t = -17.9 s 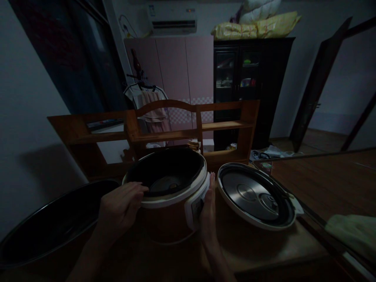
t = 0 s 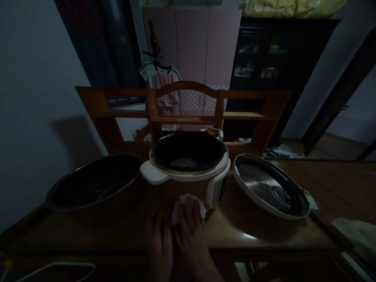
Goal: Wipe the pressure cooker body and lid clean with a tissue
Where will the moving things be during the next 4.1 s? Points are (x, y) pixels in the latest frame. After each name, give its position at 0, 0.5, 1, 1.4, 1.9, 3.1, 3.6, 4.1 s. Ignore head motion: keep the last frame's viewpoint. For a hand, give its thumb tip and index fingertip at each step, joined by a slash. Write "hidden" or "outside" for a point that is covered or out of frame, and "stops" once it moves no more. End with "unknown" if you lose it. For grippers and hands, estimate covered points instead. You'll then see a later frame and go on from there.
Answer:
white tissue: (188, 207) (189, 211) (193, 203) (207, 179) (196, 210) (211, 191) (213, 191) (215, 192)
left hand: (165, 217)/(166, 208) (160, 222)/(167, 218) (164, 223)/(169, 221) (165, 224)/(169, 221) (167, 228)/(170, 224) (164, 227)/(166, 224) stops
right hand: (183, 220)/(182, 200) (189, 223)/(176, 209) (187, 217)/(182, 199) (192, 198)/(202, 176) (181, 228)/(196, 207) (215, 188)/(233, 177) (230, 177)/(236, 179) (209, 195)/(223, 186)

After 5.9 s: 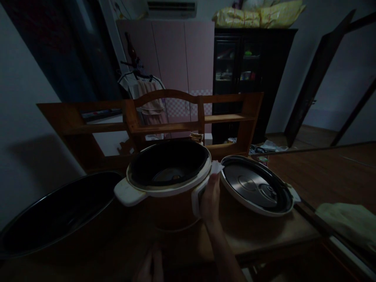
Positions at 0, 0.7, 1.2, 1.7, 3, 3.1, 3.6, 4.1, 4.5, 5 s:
white tissue: (214, 172) (201, 187) (198, 196) (207, 201) (200, 216) (202, 209) (183, 209) (179, 219) (163, 211) (168, 220)
left hand: (155, 251)/(157, 248) (157, 252)/(158, 248) (159, 249)/(160, 246) (159, 249)/(161, 247) (161, 249)/(162, 246) (161, 249)/(163, 245) (164, 251)/(167, 247) (160, 249)/(169, 251) (137, 245)/(138, 233) (138, 238)/(140, 230)
right hand: (214, 176)/(217, 163) (191, 202)/(198, 181) (193, 220)/(190, 199) (205, 209)/(213, 188) (198, 218)/(209, 199) (201, 211)/(211, 193) (181, 212)/(184, 187) (172, 234)/(156, 223) (156, 232)/(135, 224) (177, 233)/(160, 228)

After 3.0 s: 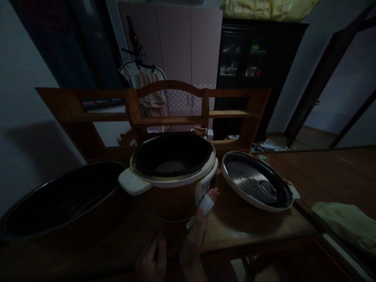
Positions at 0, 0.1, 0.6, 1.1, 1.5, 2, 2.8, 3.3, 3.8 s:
white tissue: (203, 208) (205, 202) (188, 200) (181, 210) (166, 201) (171, 211) (170, 218) (168, 210) (179, 223)
left hand: (162, 238)/(163, 235) (163, 238)/(164, 234) (166, 240)/(168, 236) (162, 237)/(170, 240) (140, 232)/(141, 222) (140, 226)/(142, 219) (162, 222)/(148, 207) stops
right hand: (201, 209)/(211, 193) (204, 203)/(214, 187) (186, 203)/(190, 178) (174, 224)/(159, 213) (159, 222)/(139, 213) (180, 223)/(163, 217) (190, 228)/(170, 226) (181, 223)/(164, 214) (189, 233)/(174, 225)

